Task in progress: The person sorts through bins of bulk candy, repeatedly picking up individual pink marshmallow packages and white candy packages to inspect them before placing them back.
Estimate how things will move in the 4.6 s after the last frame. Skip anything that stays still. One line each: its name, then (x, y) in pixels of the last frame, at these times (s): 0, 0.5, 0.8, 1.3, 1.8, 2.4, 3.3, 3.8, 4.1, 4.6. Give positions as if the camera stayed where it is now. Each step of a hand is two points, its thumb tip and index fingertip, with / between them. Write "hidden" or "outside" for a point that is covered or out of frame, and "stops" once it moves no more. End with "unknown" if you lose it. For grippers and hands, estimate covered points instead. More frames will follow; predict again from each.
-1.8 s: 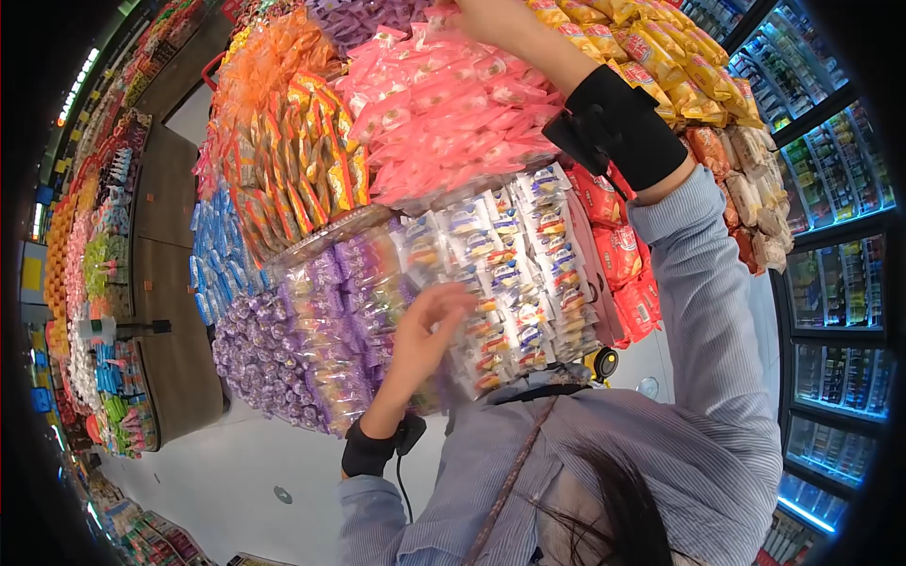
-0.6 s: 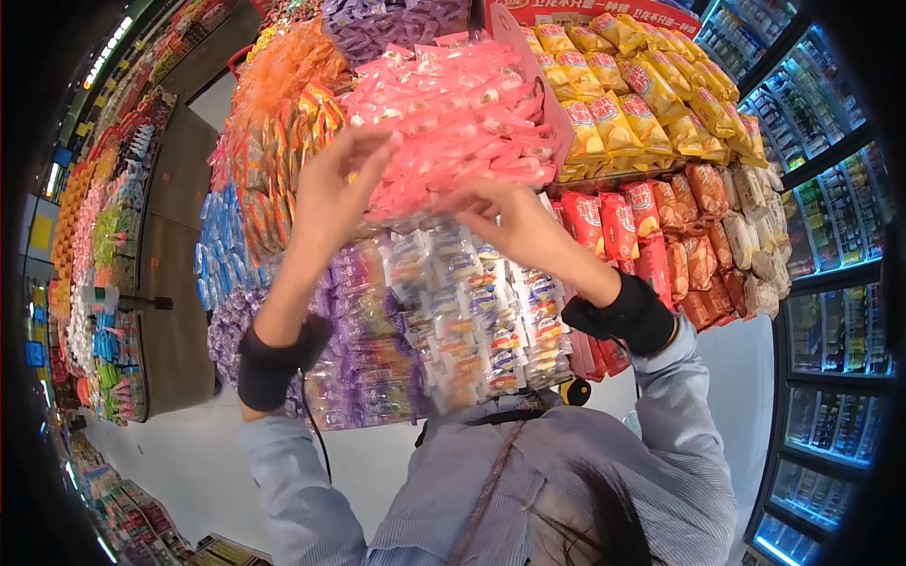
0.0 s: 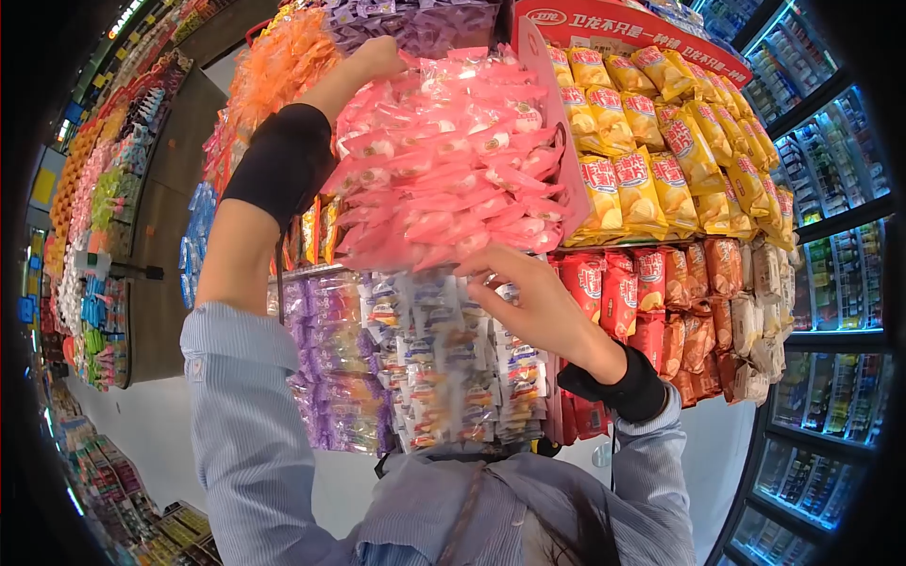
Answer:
pink marshmallow packet: (406, 62) (406, 27) (413, 118) (467, 377) (464, 378) (463, 370) (462, 376) (466, 375) (456, 368) (375, 39)
left hand: (403, 69)/(390, 59) (406, 31)/(392, 29) (398, 119)/(396, 120) (443, 389)/(444, 363) (432, 376)/(434, 375) (436, 364)/(433, 364) (436, 368)/(435, 373) (440, 369)/(437, 371) (447, 375)/(450, 353) (379, 43)/(366, 33)
right hand: (476, 291)/(466, 272) (461, 298)/(454, 278) (483, 332)/(475, 306) (469, 397)/(457, 380) (475, 394)/(466, 387) (474, 387)/(465, 382) (472, 392)/(463, 384) (473, 391)/(469, 387) (469, 385)/(467, 383) (484, 346)/(474, 340)

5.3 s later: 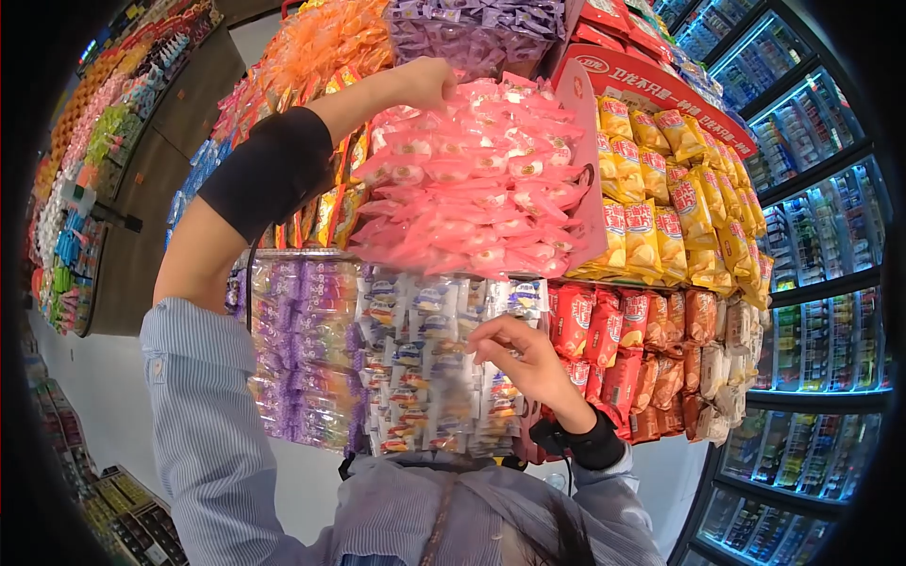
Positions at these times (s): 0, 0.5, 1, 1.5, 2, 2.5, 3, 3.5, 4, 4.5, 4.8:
pink marshmallow packet: hidden hidden hidden hidden hidden (569, 81) (475, 351) (463, 357) (467, 351) (499, 353) (479, 373)
left hand: (442, 114)/(440, 99) (516, 79)/(511, 63) (523, 107)/(527, 97) (543, 83)/(536, 81) (548, 86)/(538, 84) (553, 62)/(546, 72) (453, 356)/(452, 339) (435, 348)/(434, 347) (434, 345)/(433, 347) (429, 353)/(444, 323) (461, 373)/(480, 341)
right hand: (484, 346)/(473, 339) (497, 342)/(487, 335) (504, 333)/(495, 328) (510, 333)/(499, 330) (521, 329)/(512, 320) (525, 334)/(517, 324) (491, 365)/(498, 338) (484, 366)/(487, 345) (497, 356)/(498, 344) (510, 351)/(502, 336) (485, 370)/(462, 357)

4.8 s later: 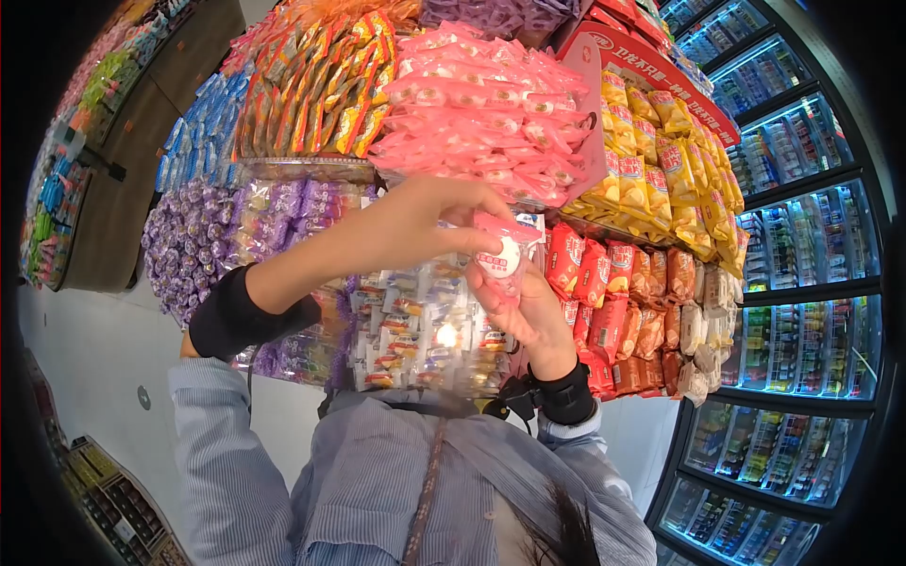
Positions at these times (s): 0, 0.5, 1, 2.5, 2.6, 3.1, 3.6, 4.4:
pink marshmallow packet: (500, 256) (499, 200) (515, 12) hidden hidden hidden hidden hidden
pink marshmallow packet: hidden hidden hidden hidden hidden (496, 5) (513, 149) (479, 246)
left hand: (488, 246)/(506, 219) (483, 184)/(485, 167) (516, 7)/(510, 1) (462, 27)/(452, 25) (454, 32)/(445, 26) outside (510, 146)/(514, 133) (463, 264)/(468, 235)
right hand: (503, 259)/(480, 246) (503, 246)/(483, 242) (530, 236)/(517, 236) (583, 209)/(570, 208) (581, 206)/(568, 206) (574, 211)/(564, 210) (562, 215)/(538, 201) (498, 229)/(495, 222)

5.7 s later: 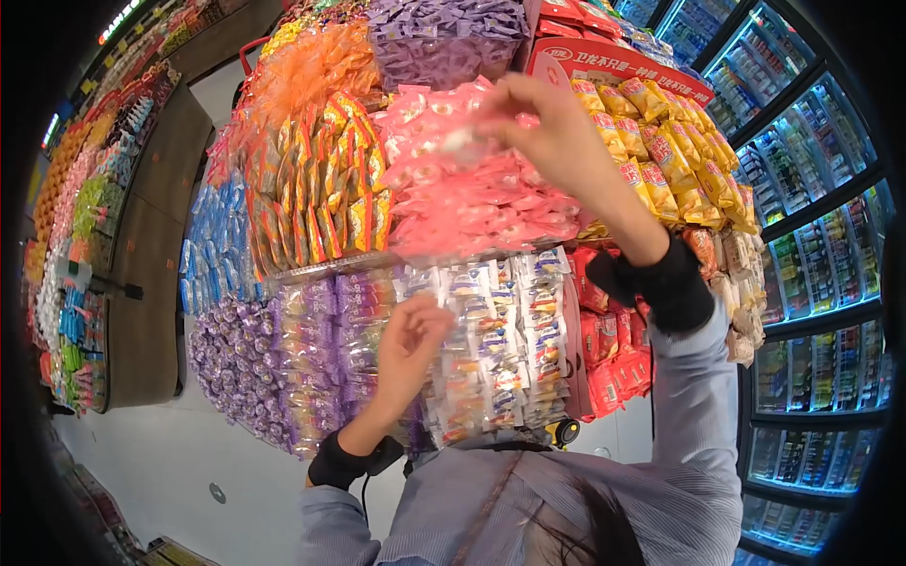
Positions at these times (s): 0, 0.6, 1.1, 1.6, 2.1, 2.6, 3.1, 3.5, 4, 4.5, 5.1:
pink marshmallow packet: hidden hidden hidden hidden hidden hidden (366, 62) (476, 273) (517, 307) (520, 306) (528, 239)
left hand: (441, 325)/(434, 304) (369, 321)/(365, 306) (366, 316)/(363, 304) (370, 314)/(369, 301) (372, 315)/(370, 304) (371, 318)/(369, 303) (385, 323)/(384, 306) (451, 314)/(438, 269) (497, 319)/(493, 297) (497, 321)/(491, 305) (475, 285)/(466, 264)
right hand: (482, 127)/(483, 118) (376, 67)/(371, 65) (386, 74)/(381, 71) (380, 80)/(379, 78) (366, 87)/(362, 85) (379, 114)/(377, 116) (377, 37)/(381, 42) (513, 238)/(518, 245) (532, 287)/(530, 283) (534, 275)/(537, 283) (542, 224)/(553, 220)

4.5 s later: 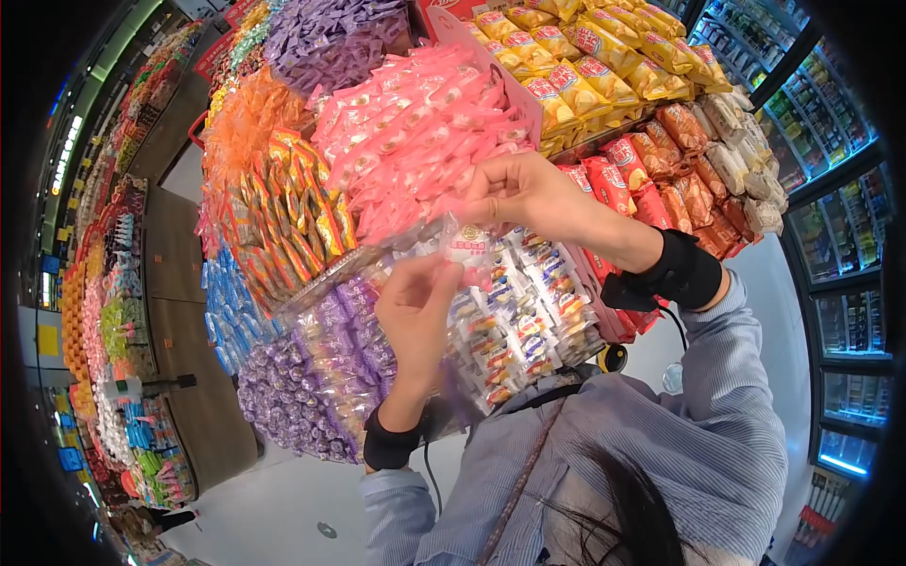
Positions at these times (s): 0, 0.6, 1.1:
pink marshmallow packet: (469, 246) (438, 178) (386, 33)
left hand: (455, 270)/(444, 256) (425, 244)/(408, 227) (408, 254)/(392, 239)
right hand: (462, 210)/(473, 216) (446, 159)/(457, 150) (389, 35)/(389, 26)

